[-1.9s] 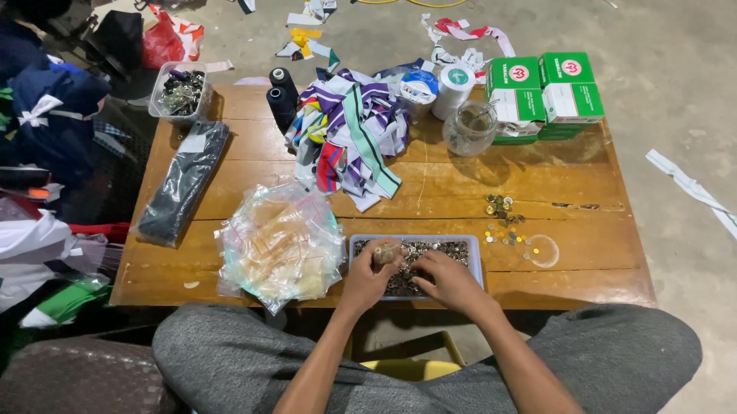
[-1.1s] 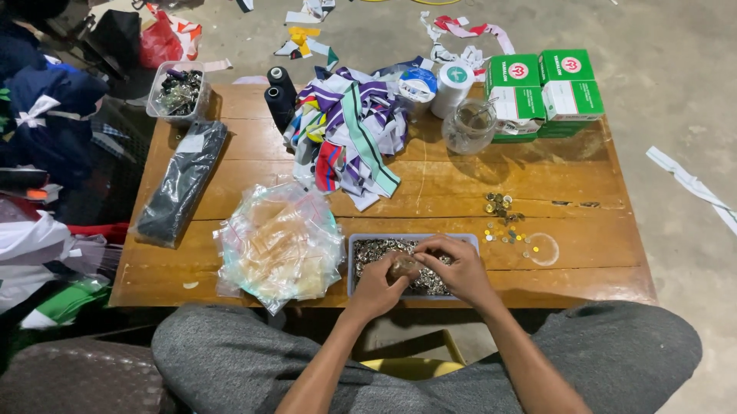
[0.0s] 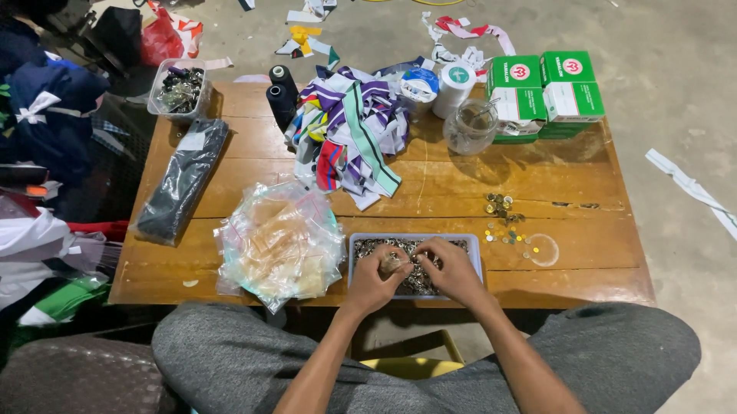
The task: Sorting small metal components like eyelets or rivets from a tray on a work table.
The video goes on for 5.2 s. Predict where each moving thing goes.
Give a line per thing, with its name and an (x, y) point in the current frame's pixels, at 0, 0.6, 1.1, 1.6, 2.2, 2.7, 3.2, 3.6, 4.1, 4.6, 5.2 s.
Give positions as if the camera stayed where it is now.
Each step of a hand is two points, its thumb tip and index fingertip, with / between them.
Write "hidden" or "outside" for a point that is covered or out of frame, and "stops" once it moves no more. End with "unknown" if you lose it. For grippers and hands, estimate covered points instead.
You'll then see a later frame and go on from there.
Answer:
small clear plastic bag of metal eyelets: (391, 265) (399, 267) (404, 268) (396, 257) (388, 247) (397, 262) (388, 256) (379, 249) (376, 247) (401, 263) (381, 247)
left hand: (407, 266)/(405, 262) (411, 278)/(415, 256) (408, 277)/(415, 250) (409, 268)/(403, 250) (404, 256)/(394, 242) (408, 273)/(405, 256) (409, 259)/(399, 256) (393, 248)/(386, 237) (389, 248)/(382, 237) (411, 270)/(407, 253) (395, 252)/(388, 235)
right hand: (419, 259)/(414, 254) (412, 265)/(408, 258) (417, 259)/(411, 251) (424, 258)/(419, 244) (412, 274)/(408, 262) (412, 254)/(409, 248) (418, 258)/(411, 250) (407, 279)/(398, 265) (402, 276)/(396, 265) (414, 257)/(409, 250) (409, 268)/(403, 260)

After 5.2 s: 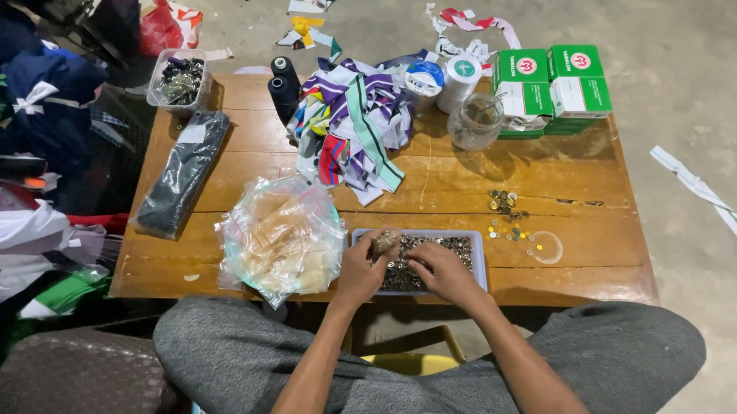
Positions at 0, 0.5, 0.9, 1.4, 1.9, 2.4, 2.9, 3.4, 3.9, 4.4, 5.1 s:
small clear plastic bag of metal eyelets: (385, 243) (391, 247) (399, 252) (407, 263) (386, 247) (378, 245) (393, 254) (402, 263) (390, 246) (380, 249) (406, 262)
left hand: (399, 249)/(392, 230) (408, 254)/(395, 226) (410, 260)/(403, 237) (402, 273)/(414, 251) (403, 250)/(397, 234) (399, 246)/(386, 237) (408, 254)/(399, 242) (415, 269)/(413, 252) (403, 250)/(398, 236) (396, 245)/(391, 241) (406, 273)/(412, 249)
right hand: (413, 264)/(407, 256) (413, 278)/(406, 267) (423, 247)/(417, 242) (421, 249)/(412, 244) (421, 251)/(414, 245) (407, 270)/(404, 263) (418, 253)/(414, 243) (425, 251)/(416, 246) (421, 252)/(415, 245) (419, 278)/(411, 270) (423, 254)/(420, 250)

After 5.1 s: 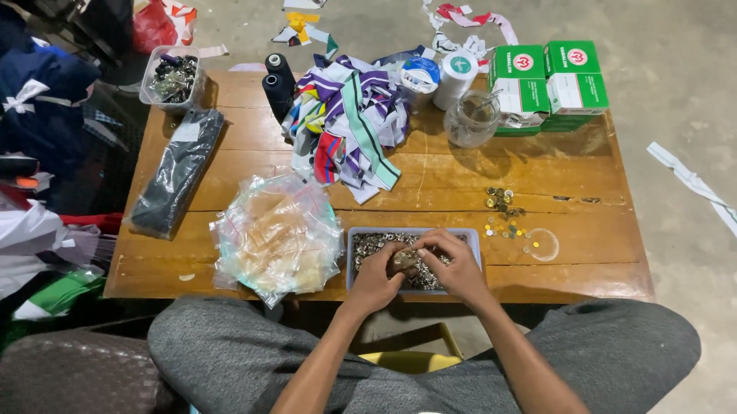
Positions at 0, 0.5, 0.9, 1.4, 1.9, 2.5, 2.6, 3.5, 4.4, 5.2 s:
small clear plastic bag of metal eyelets: (403, 260) (398, 264) (402, 265) (397, 252) (381, 246) (387, 252) (390, 255) (392, 247) (386, 248) (384, 247)
left hand: (403, 272)/(409, 248) (407, 275)/(412, 250) (407, 274)/(412, 255) (400, 261)/(405, 243) (398, 248)/(389, 235) (405, 252)/(398, 243) (404, 256)/(402, 246) (406, 256)/(397, 241) (401, 252)/(395, 233) (401, 252)/(395, 239)
right hand: (419, 252)/(416, 248) (411, 268)/(402, 262) (416, 268)/(402, 257) (427, 259)/(413, 244) (407, 275)/(402, 266) (410, 264)/(408, 255) (414, 255)/(413, 246) (418, 274)/(410, 261) (420, 258)/(411, 252) (420, 261)/(415, 242)

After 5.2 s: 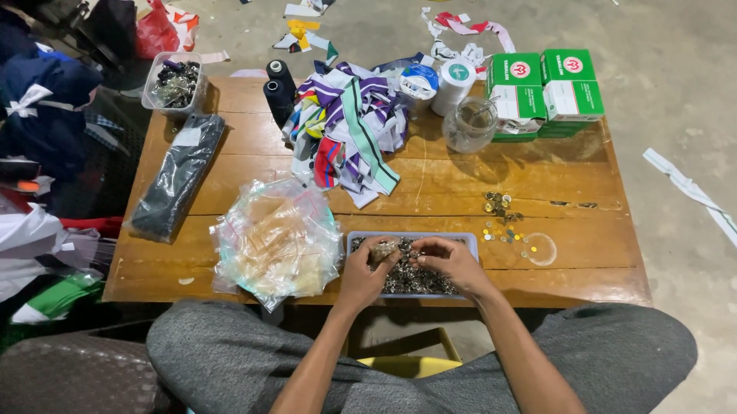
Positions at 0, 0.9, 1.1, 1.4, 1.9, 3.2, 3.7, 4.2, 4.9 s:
small clear plastic bag of metal eyelets: (383, 251) (400, 266) (398, 264) (392, 256) (386, 250) (398, 265) (393, 255) (393, 261) (401, 269)
left hand: (400, 255)/(394, 243) (410, 277)/(408, 257) (412, 271)/(411, 255) (405, 259)/(402, 246) (398, 259)/(390, 239) (410, 275)/(408, 255) (404, 265)/(399, 245) (408, 269)/(404, 255) (410, 277)/(413, 262)

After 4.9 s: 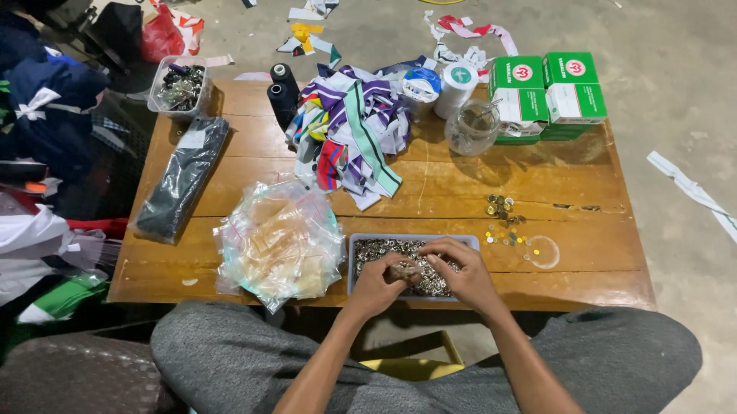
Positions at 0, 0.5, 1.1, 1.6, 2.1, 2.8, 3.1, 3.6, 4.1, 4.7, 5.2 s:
small clear plastic bag of metal eyelets: (403, 271) (390, 263) (392, 266) (393, 262) (403, 268) (400, 260) (392, 254) (393, 259) (401, 262) (399, 269) (399, 272)
left hand: (412, 280)/(415, 265) (406, 262)/(405, 260) (412, 269)/(406, 261) (409, 263)/(406, 255) (416, 274)/(412, 260) (406, 269)/(408, 252) (411, 264)/(399, 241) (412, 268)/(404, 247) (404, 271)/(410, 253) (411, 279)/(410, 265) (411, 278)/(414, 262)
right hand: (428, 259)/(419, 251) (422, 274)/(419, 267) (422, 268)/(420, 260) (426, 272)/(423, 263) (420, 258)/(419, 250) (436, 256)/(424, 243) (426, 266)/(419, 256) (424, 269)/(420, 261) (421, 256)/(417, 249) (413, 275)/(399, 264) (412, 272)/(401, 258)

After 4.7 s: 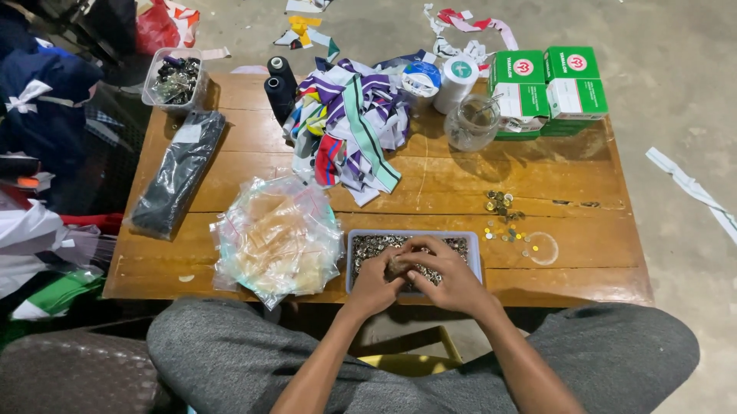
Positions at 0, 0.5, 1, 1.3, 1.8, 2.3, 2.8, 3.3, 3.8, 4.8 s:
small clear plastic bag of metal eyelets: (397, 266) (397, 268) (393, 252) (391, 253) (397, 260) (400, 266) (399, 268) (404, 276) (406, 276) (392, 172)
left hand: (410, 275)/(409, 262) (410, 274)/(413, 258) (407, 266)/(400, 238) (404, 262)/(401, 240) (409, 267)/(411, 250) (406, 277)/(412, 258) (412, 274)/(414, 253) (407, 257)/(414, 260) (411, 261)/(413, 257) (371, 241)/(376, 234)
right hand: (412, 272)/(397, 261) (411, 268)/(400, 255) (423, 267)/(416, 255) (422, 267)/(418, 260) (420, 249)/(423, 231) (411, 269)/(404, 259) (415, 264)/(409, 258) (417, 266)/(415, 258) (416, 261)/(412, 259) (397, 161)/(396, 162)

